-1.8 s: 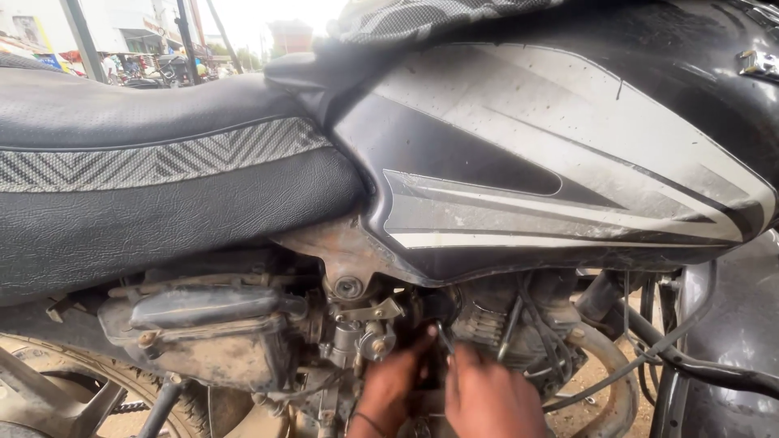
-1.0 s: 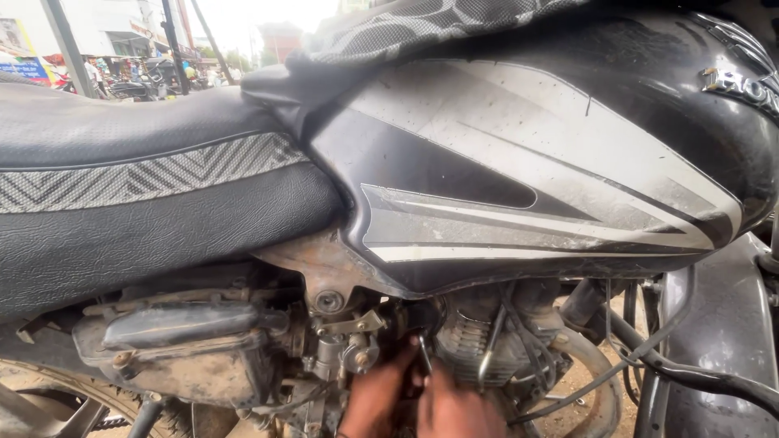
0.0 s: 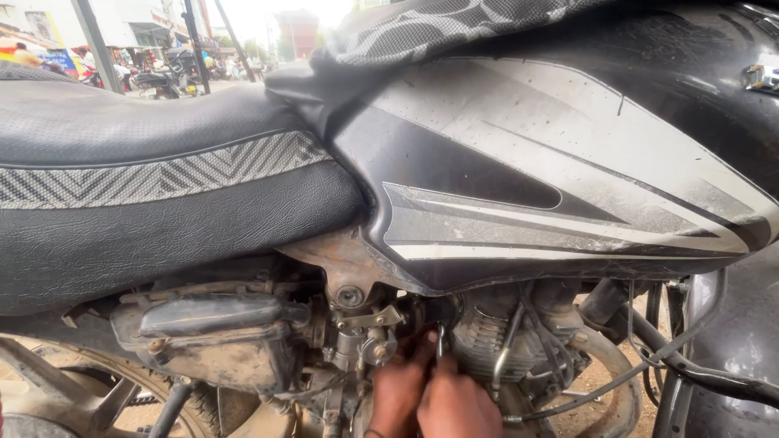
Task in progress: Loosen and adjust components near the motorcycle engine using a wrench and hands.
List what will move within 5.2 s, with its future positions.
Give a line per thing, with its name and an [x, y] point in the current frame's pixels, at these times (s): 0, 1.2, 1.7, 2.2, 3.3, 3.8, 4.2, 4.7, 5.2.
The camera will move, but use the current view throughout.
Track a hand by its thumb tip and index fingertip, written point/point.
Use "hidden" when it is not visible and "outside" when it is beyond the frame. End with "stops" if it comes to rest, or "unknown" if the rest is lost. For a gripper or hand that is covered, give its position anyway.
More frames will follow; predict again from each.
left hand: [431, 338]/[432, 334] [433, 347]/[433, 335] [439, 351]/[436, 337] [436, 350]/[437, 334] [428, 363]/[438, 336] [433, 365]/[437, 332] [429, 356]/[434, 333] [433, 359]/[438, 332] [433, 362]/[435, 330]
right hand: [436, 380]/[445, 363] [441, 373]/[449, 363] [454, 358]/[461, 363] [445, 380]/[453, 367] [441, 369]/[449, 367] [454, 349]/[464, 355] [446, 365]/[457, 362] [448, 364]/[457, 361] [442, 355]/[455, 358]

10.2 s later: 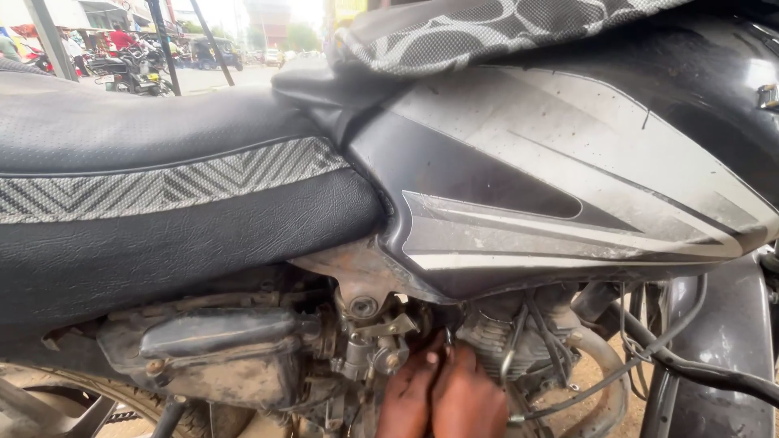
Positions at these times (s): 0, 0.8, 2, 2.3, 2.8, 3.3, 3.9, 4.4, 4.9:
small silver wrench: [449, 339] [446, 337] [447, 337] [447, 340] [449, 333] [449, 340] [468, 314] hidden hidden
left hand: [433, 357]/[441, 338] [429, 355]/[433, 335] [431, 359]/[440, 342] [437, 357]/[441, 340] [436, 356]/[443, 342] [437, 364]/[441, 345] [435, 351]/[434, 342] [464, 316]/[460, 296] [461, 320]/[449, 293]
right hand: [449, 351]/[457, 350] [453, 347]/[454, 340] [443, 353]/[450, 349] [446, 351]/[456, 353] [442, 356]/[450, 348] [442, 355]/[451, 345] [486, 337]/[486, 324] [482, 298]/[493, 293] [475, 301]/[482, 284]

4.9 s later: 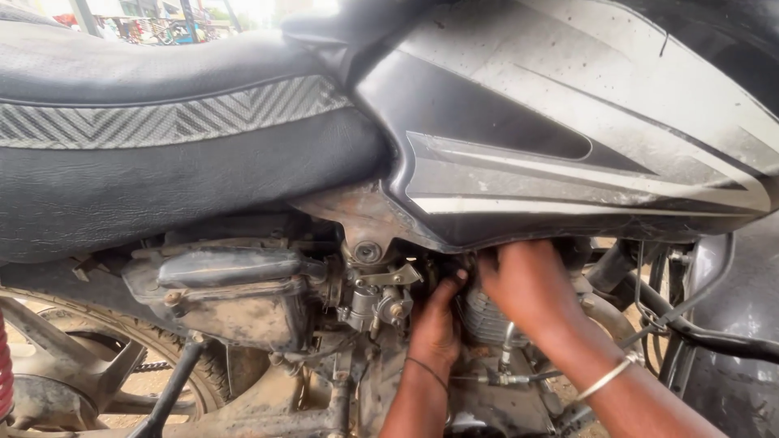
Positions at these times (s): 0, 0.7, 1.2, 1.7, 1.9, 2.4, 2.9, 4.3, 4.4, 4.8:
small silver wrench: hidden [493, 260] [461, 283] [456, 285] [462, 290] [454, 288] [453, 286] [456, 298] [460, 294] [457, 292]
left hand: [462, 277]/[452, 253] [466, 279]/[465, 264] [459, 287]/[472, 277] [469, 292]/[474, 280] [466, 293]/[471, 281] [462, 295]/[465, 286] [459, 297]/[466, 289] [460, 298]/[470, 295] [463, 296]/[474, 294] [459, 301]/[469, 296]
right hand: [475, 256]/[484, 242] [497, 284]/[500, 263] [472, 298]/[464, 264] [463, 298]/[463, 267] [466, 302]/[466, 270] [462, 302]/[464, 277] [460, 299]/[459, 270] [462, 309]/[462, 278] stops

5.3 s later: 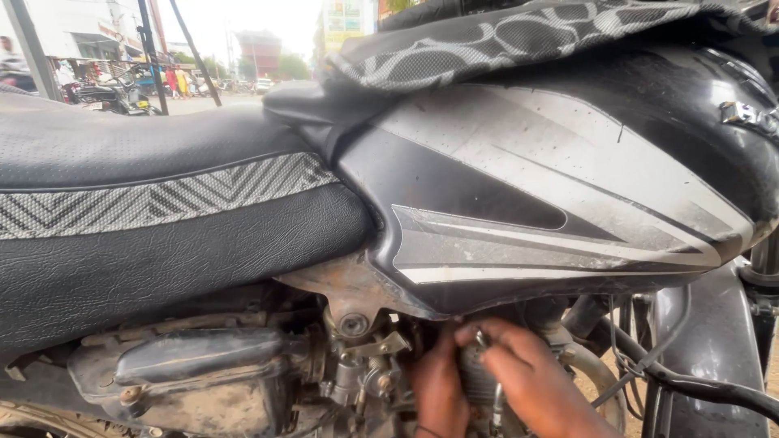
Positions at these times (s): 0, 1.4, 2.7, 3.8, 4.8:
small silver wrench: [482, 339] hidden [474, 330] [498, 320] [485, 344]
left hand: [458, 328]/[462, 320] [450, 334]/[436, 317] [456, 334]/[466, 327] [449, 342]/[460, 330] [447, 341]/[461, 340]
right hand: [487, 359]/[471, 340] [476, 298]/[481, 284] [483, 340]/[485, 330] [479, 318]/[489, 303] [473, 333]/[481, 328]

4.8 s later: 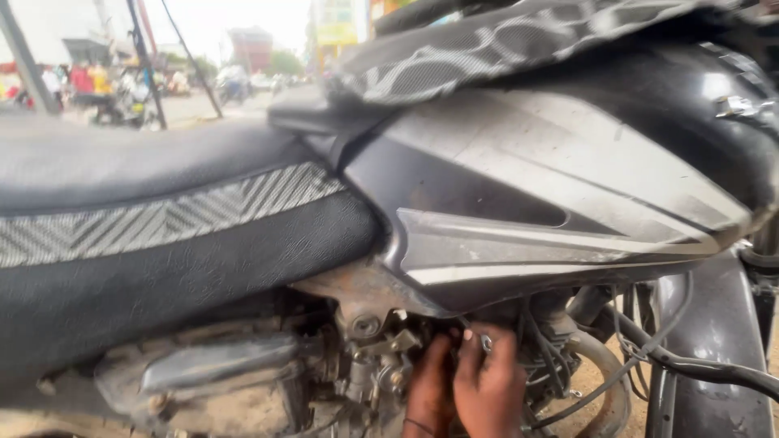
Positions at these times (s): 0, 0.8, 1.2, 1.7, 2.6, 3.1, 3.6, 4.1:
small silver wrench: [484, 343] hidden hidden hidden hidden [478, 333] [465, 363] [464, 367]
left hand: [447, 338]/[461, 336] [445, 340]/[449, 328] [449, 341]/[454, 331] [449, 346]/[459, 334] [448, 339]/[466, 338] [431, 355]/[429, 342] [440, 355]/[450, 353] [444, 357]/[443, 346]
right hand: [471, 332]/[480, 327] [483, 317]/[485, 302] [475, 316]/[482, 312] [466, 318]/[486, 331] [473, 321]/[484, 316] [497, 359]/[499, 343] [484, 376]/[485, 362] [478, 391]/[480, 365]

